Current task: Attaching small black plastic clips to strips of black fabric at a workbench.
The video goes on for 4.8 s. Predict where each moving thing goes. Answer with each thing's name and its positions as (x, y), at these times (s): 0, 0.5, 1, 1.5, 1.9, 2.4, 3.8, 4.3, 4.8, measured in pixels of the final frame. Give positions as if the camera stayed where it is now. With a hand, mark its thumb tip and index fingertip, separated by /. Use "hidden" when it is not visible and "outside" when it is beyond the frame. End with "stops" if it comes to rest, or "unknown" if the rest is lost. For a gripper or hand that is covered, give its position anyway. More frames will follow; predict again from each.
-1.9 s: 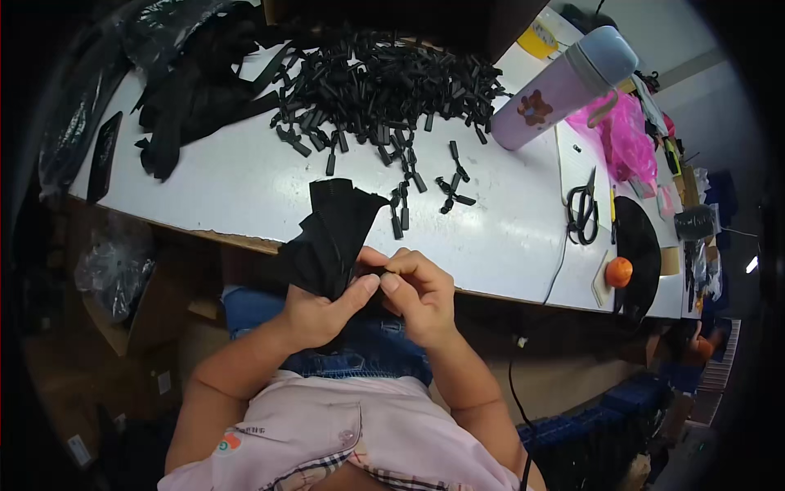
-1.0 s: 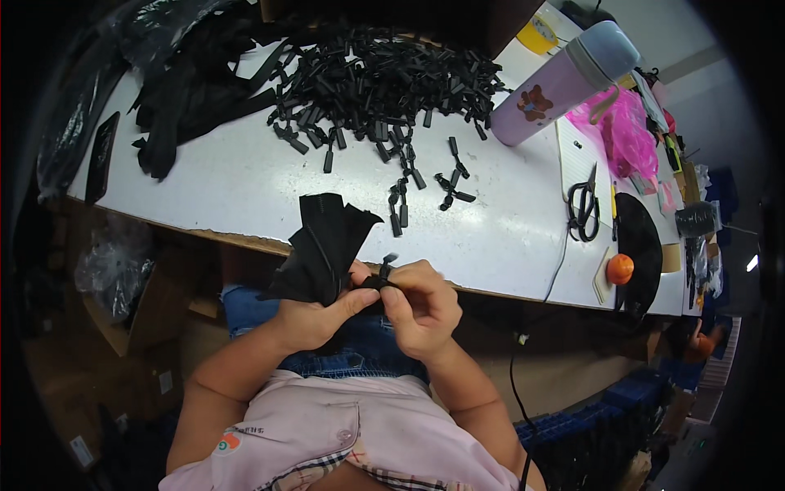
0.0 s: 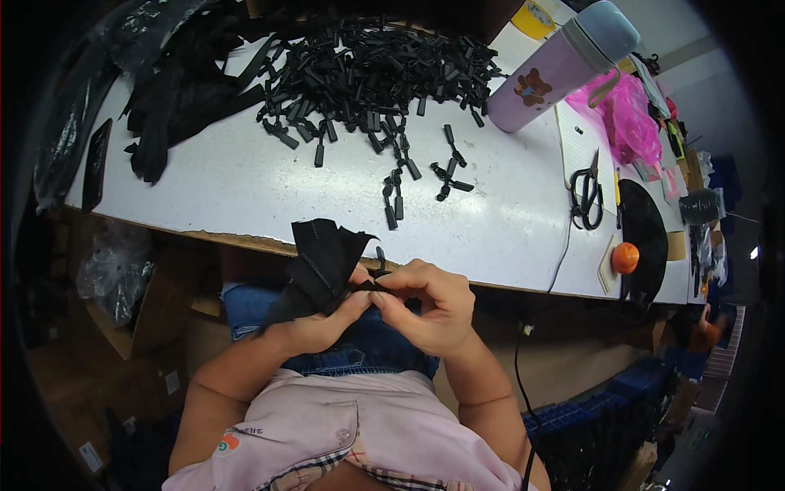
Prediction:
bundle of black fabric strips: (321, 270) (314, 235) (299, 240) (303, 221) (303, 227) (289, 231) (316, 244) (333, 243) (339, 255)
small black plastic clip: (399, 201) (399, 201) (399, 201) (374, 222) (354, 239) (362, 247) (376, 269) stops
left hand: (367, 295)/(367, 285) (352, 271)/(355, 264) (351, 278)/(352, 259) (347, 253)/(353, 250) (356, 258)/(354, 244) (357, 263)/(355, 239) (365, 288)/(362, 268) (369, 287)/(369, 276) (368, 291)/(369, 276)
right hand: (380, 298)/(384, 281) (361, 287)/(370, 252) (365, 276)/(359, 277) (403, 166)/(417, 170) (376, 253)/(372, 243) (376, 264)/(371, 249) (381, 281)/(386, 272) (377, 287)/(384, 275) (383, 288)/(390, 277)

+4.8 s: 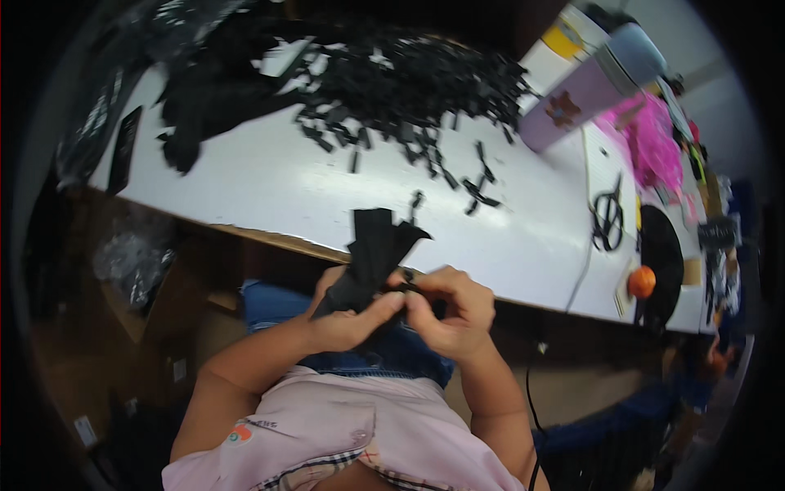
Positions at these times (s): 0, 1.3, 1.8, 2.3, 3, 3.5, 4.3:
bundle of black fabric strips: (370, 260) (409, 215) (326, 219) (313, 213) (325, 220) (315, 228) (330, 237)
small black plastic clip: hidden hidden hidden hidden (375, 234) (374, 251) (390, 269)
left hand: (396, 297)/(398, 283) (413, 281)/(408, 278) (368, 257)/(376, 244) (355, 238)/(362, 233) (372, 255)/(371, 244) (369, 263)/(370, 245) (382, 277)/(392, 257)
right hand: (410, 296)/(419, 286) (444, 268)/(442, 268) (405, 207)/(409, 167) (462, 212)/(467, 183) (396, 246)/(392, 231) (391, 263)/(392, 249) (394, 275)/(399, 274)

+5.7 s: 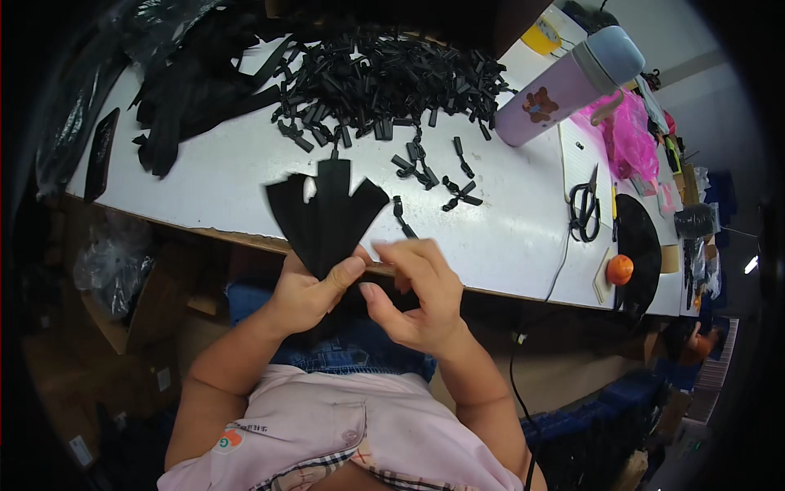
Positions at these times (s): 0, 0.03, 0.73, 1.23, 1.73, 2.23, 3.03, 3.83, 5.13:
bundle of black fabric strips: (325, 227) (334, 231) (312, 292) (314, 226) (325, 232) (310, 230) (330, 235) (351, 246) (357, 220)
small black plastic clip: (402, 221) (402, 221) (402, 221) (384, 239) (377, 245) (379, 260) (385, 267) hidden hidden
left hand: (355, 263)/(358, 265) (359, 267)/(362, 264) (359, 283)/(359, 274) (359, 256)/(356, 244) (369, 269)/(367, 253) (364, 264)/(367, 242) (370, 273)/(377, 253) (372, 281)/(378, 283) (368, 274)/(354, 254)
right hand: (364, 291)/(367, 272) (366, 282)/(370, 263) (369, 267)/(370, 264) (398, 235)/(397, 227) (390, 263)/(390, 254) (385, 269)/(387, 263) (385, 278)/(381, 276) (410, 243)/(406, 225) (414, 219)/(411, 221)

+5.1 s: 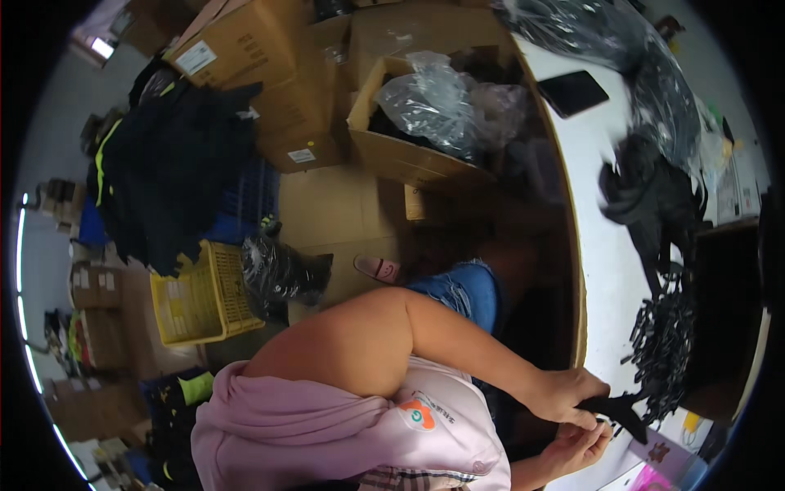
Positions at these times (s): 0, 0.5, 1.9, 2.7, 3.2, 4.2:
bundle of black fabric strips: (617, 410) (593, 450) (595, 365) (586, 387) (589, 392) (593, 372)
small black plastic clip: hidden hidden (607, 405) (585, 418) (594, 424) (575, 419)
left hand: (589, 428)/(589, 408) (590, 432)/(602, 428) (580, 403)/(582, 402) (570, 417)/(577, 414) (565, 415)/(570, 413) (574, 419)/(577, 414)
right hand: (603, 426)/(598, 423) (614, 417)/(617, 407) (587, 419)/(600, 415) (571, 428)/(585, 423) (571, 429)/(584, 425) (571, 427)/(572, 425)

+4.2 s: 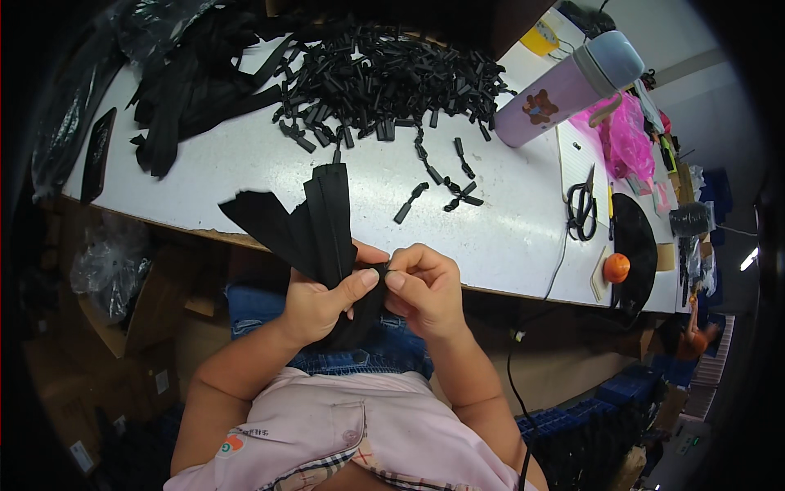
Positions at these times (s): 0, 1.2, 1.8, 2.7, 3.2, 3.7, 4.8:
bundle of black fabric strips: (313, 236) (305, 229) (290, 241) (322, 213) (370, 264) (290, 223) (309, 237)
left hand: (372, 276)/(375, 263) (353, 254)/(348, 254) (343, 269)/(347, 264) (345, 235)/(361, 253) (388, 310)/(386, 304) (299, 210)/(320, 223) (357, 276)/(349, 254)
right hand: (390, 276)/(390, 272) (360, 309)/(363, 307) (355, 311)/(366, 301) (538, 349)/(504, 352) (371, 245)/(375, 192) (319, 321)/(311, 299) (387, 161)/(392, 126)

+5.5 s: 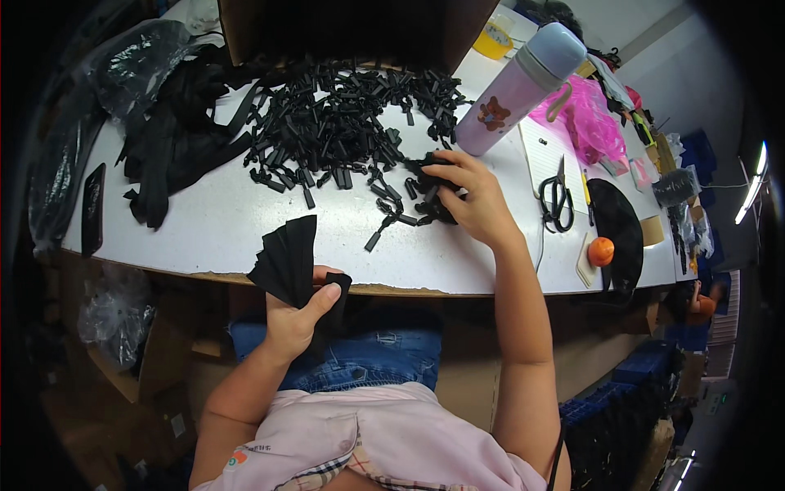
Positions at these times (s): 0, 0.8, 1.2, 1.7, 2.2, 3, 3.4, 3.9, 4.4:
bundle of black fabric strips: (291, 268) (314, 281) (345, 366) (305, 272) (323, 277) (311, 279) (335, 277) (326, 295) (328, 305)
handful of black plastic clips: (432, 178) (421, 203) stops
small black plastic clip: hidden (411, 254) (411, 254) (388, 262) (362, 271) (369, 297) (368, 295) (374, 296) (367, 299)
left hand: (337, 289)/(337, 274) (356, 300)/(357, 287) (361, 329)/(369, 315) (353, 297)/(350, 287) (364, 299)/(363, 291) (359, 303)/(363, 287) (364, 300)/(372, 284) (361, 306)/(366, 290) (363, 306)/(362, 302)
right hand: (441, 194)/(427, 173) (403, 282)/(402, 268) (370, 313)/(368, 314) (394, 263)/(399, 261) (378, 294)/(380, 287) (375, 303)/(378, 300) (375, 298)/(379, 292) (374, 303)/(369, 300) (373, 311)/(377, 299)

